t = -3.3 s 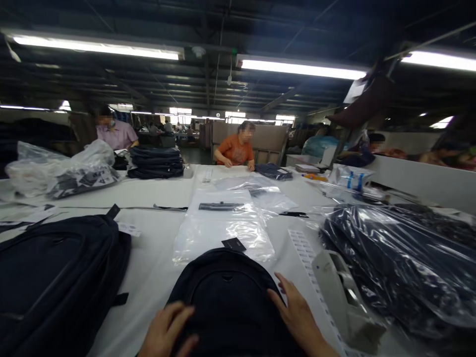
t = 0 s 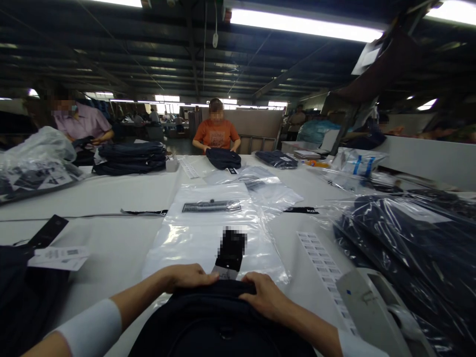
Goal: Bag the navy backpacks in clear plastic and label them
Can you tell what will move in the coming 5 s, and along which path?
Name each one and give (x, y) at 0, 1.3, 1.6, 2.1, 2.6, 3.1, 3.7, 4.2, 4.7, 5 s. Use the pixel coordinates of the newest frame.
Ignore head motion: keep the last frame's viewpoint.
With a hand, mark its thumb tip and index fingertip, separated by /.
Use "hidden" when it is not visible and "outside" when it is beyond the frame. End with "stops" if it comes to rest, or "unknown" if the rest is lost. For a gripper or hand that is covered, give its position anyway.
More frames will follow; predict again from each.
navy backpack: (223, 325) outside outside outside outside outside outside outside outside outside
black and white hang tags: (231, 253) (231, 253) (226, 254) (218, 247) (214, 283) (214, 283) (214, 283) (214, 283) (216, 259) (218, 323)
right hand: (243, 296)/(242, 289) (234, 281)/(238, 296) (228, 263)/(239, 280) (233, 257)/(240, 258) (254, 297)/(251, 292) (244, 277)/(260, 297) (274, 302)/(281, 326) (277, 300)/(271, 294) (215, 260)/(222, 247) (227, 309)/(219, 304)

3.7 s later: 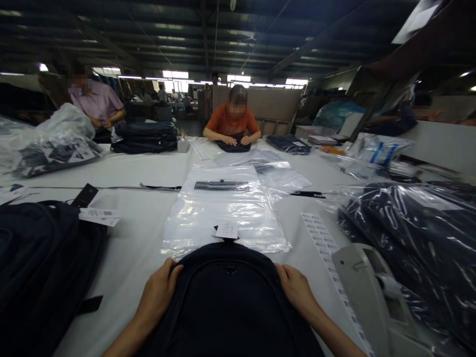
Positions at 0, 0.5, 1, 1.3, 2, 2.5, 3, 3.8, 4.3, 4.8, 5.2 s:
navy backpack: (231, 307) (229, 318) (227, 295) (220, 300) (226, 286) (246, 253) (226, 233) stops
clear plastic bag: (223, 208) (223, 208) (223, 208) (223, 208) (223, 208) (225, 211) (228, 211) (230, 211) (234, 215) (231, 214) (235, 216)
black and white hang tags: (227, 231) (227, 231) (231, 225) (236, 266) (242, 291) (238, 264) (240, 241) stops
left hand: (180, 266)/(178, 271) (199, 256)/(201, 245) (220, 275)/(214, 247) (218, 274)/(214, 246) (239, 299)/(244, 269) (237, 245)/(235, 249) (226, 208)/(224, 215) (204, 208)/(210, 210) (183, 207)/(187, 207) (181, 199)/(179, 200) (194, 232)/(193, 231)
right hand: (277, 263)/(281, 281) (280, 263)/(275, 258) (228, 228)/(233, 219) (238, 262)/(231, 259) (258, 273)/(248, 276) (244, 222)/(243, 227) (243, 213)/(246, 217) (263, 216)/(262, 217) (283, 214)/(282, 215) (279, 219)/(284, 216) (280, 236)/(283, 235)

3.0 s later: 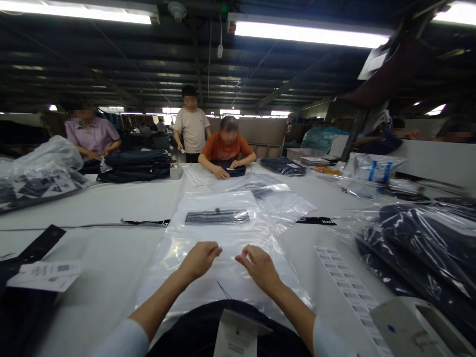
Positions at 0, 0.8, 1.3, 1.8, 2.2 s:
clear plastic bag: (221, 253) (223, 252) (228, 258) (224, 258) (229, 263)
left hand: (218, 248)/(216, 259) (190, 250)/(198, 251) (164, 250)/(168, 249) (161, 239)/(157, 241) (174, 291)/(174, 288)
right hand: (240, 253)/(244, 259) (265, 256)/(264, 257) (289, 253)/(288, 254) (286, 260)/(291, 256) (291, 288)/(295, 287)

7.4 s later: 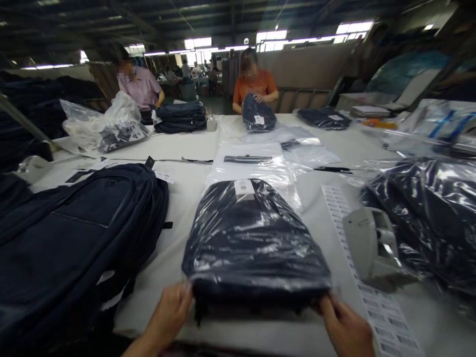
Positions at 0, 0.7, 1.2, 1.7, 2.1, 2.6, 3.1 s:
navy backpack: (253, 246) (243, 250) (247, 260) (243, 261) (243, 275) (244, 270) (239, 258)
clear plastic bag: (253, 246) (243, 250) (247, 257) (243, 261) (243, 275) (244, 274) (239, 263)
left hand: (189, 283)/(190, 297) (172, 295)/(172, 301) (195, 294)/(196, 292) unknown
right hand: (318, 294)/(313, 302) (323, 318)/(329, 345) (307, 320)/(310, 331) (318, 355)/outside outside/(242, 347) (236, 333)/(229, 301) (236, 334)/(232, 308)

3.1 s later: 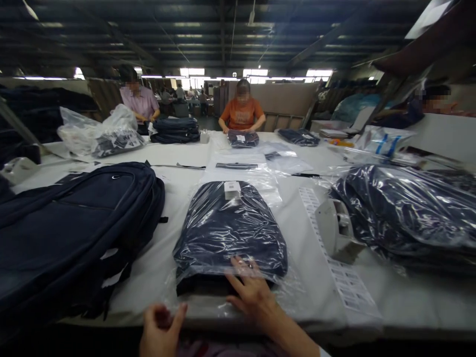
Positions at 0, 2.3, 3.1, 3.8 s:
navy backpack: (231, 236) (246, 237) (241, 235) (239, 238)
clear plastic bag: (231, 240) (246, 237) (241, 237) (238, 242)
left hand: (184, 305)/(169, 305) (207, 212)/(208, 198) (236, 216)/(238, 200) (233, 331)/(242, 291)

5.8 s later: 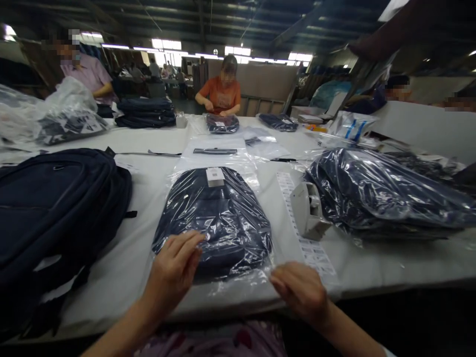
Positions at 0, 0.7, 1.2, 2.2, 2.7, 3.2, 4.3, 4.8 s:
left hand: (201, 264)/(211, 254) (198, 303)/(211, 285) (208, 300)/(213, 286) (178, 292)/(193, 278) (172, 273)/(176, 277) (175, 259)/(168, 272) (204, 273)/(204, 263) (217, 254)/(217, 254)

